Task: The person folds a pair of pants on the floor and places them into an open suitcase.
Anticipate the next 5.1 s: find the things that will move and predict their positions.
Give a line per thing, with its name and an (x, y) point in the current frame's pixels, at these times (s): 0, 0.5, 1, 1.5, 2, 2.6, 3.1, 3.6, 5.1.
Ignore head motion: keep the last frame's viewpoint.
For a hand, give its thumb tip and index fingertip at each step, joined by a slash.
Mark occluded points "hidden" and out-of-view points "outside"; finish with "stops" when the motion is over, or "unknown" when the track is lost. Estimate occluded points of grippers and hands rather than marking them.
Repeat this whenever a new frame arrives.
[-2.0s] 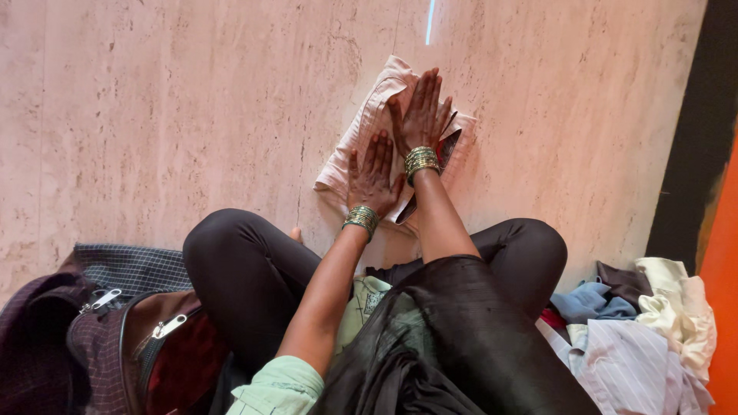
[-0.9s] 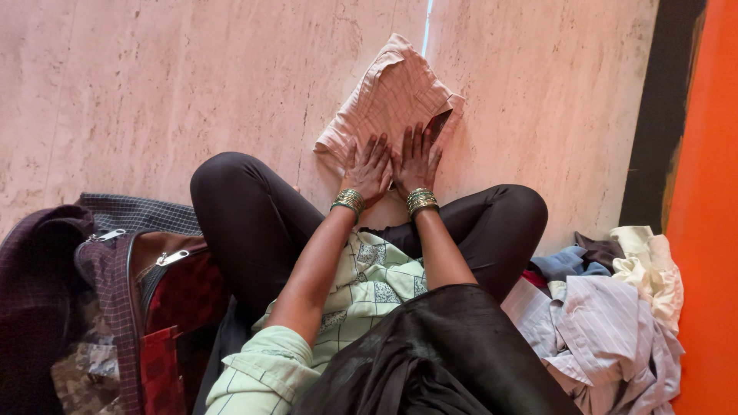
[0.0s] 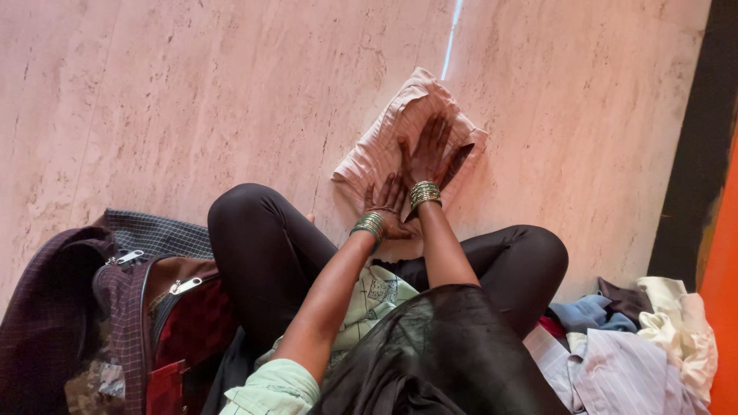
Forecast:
left hand: (418, 237)/(403, 182) (411, 237)/(403, 182) (411, 242)/(404, 188) (408, 247)/(401, 196) (408, 242)/(399, 190) (410, 245)/(403, 194) (405, 196)/(412, 175) (403, 184)/(413, 157) (400, 194)/(411, 172)
right hand: (398, 133)/(437, 110) (404, 126)/(443, 98) (409, 185)/(432, 157) (408, 175)/(434, 149) (410, 151)/(437, 126) (409, 195)/(428, 169) (407, 202)/(430, 177) (399, 179)/(431, 156) (393, 192)/(419, 162)

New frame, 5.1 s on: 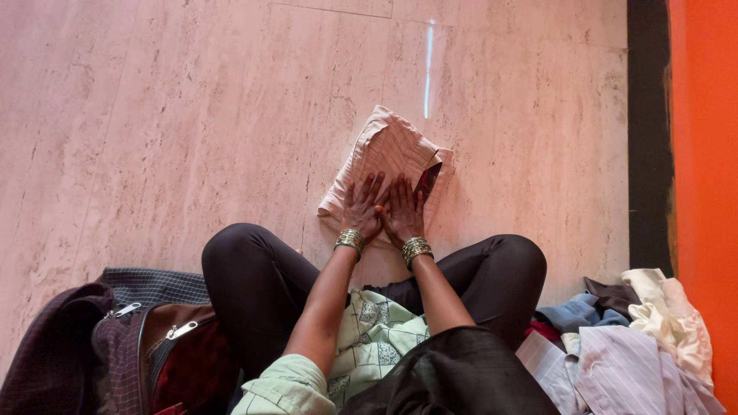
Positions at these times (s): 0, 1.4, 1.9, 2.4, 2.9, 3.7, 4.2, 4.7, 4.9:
folded pale pink checked pants: (386, 174) (385, 170) (380, 170) (402, 182) (423, 211) (258, 311) outside outside outside
left hand: (383, 207)/(390, 186) (308, 189)/(335, 159) (314, 194)/(331, 157) (344, 199)/(354, 181) (359, 238)/(365, 200) (176, 407)/(163, 335) outside outside outside
right hand: (375, 204)/(395, 175) (417, 215)/(390, 194) (414, 218)/(391, 197) (444, 199)/(439, 187) (492, 201)/(463, 184) (351, 264)/(325, 252) outside outside outside

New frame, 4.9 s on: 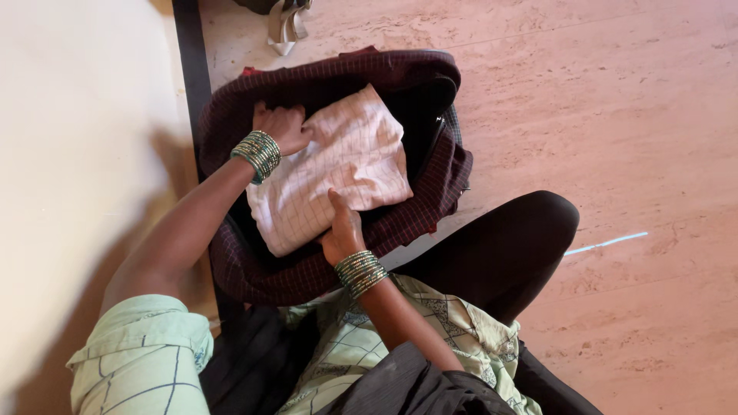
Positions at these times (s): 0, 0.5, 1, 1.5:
folded pale pink checked pants: (327, 168) (328, 178) (323, 172) (318, 216)
left hand: (306, 130)/(295, 124) (370, 161)/(361, 122) (358, 171)/(350, 133) (328, 258)/(301, 184)
right hand: (331, 193)/(323, 191) (330, 207)/(330, 208) (296, 225)/(305, 186) (346, 227)/(317, 183)

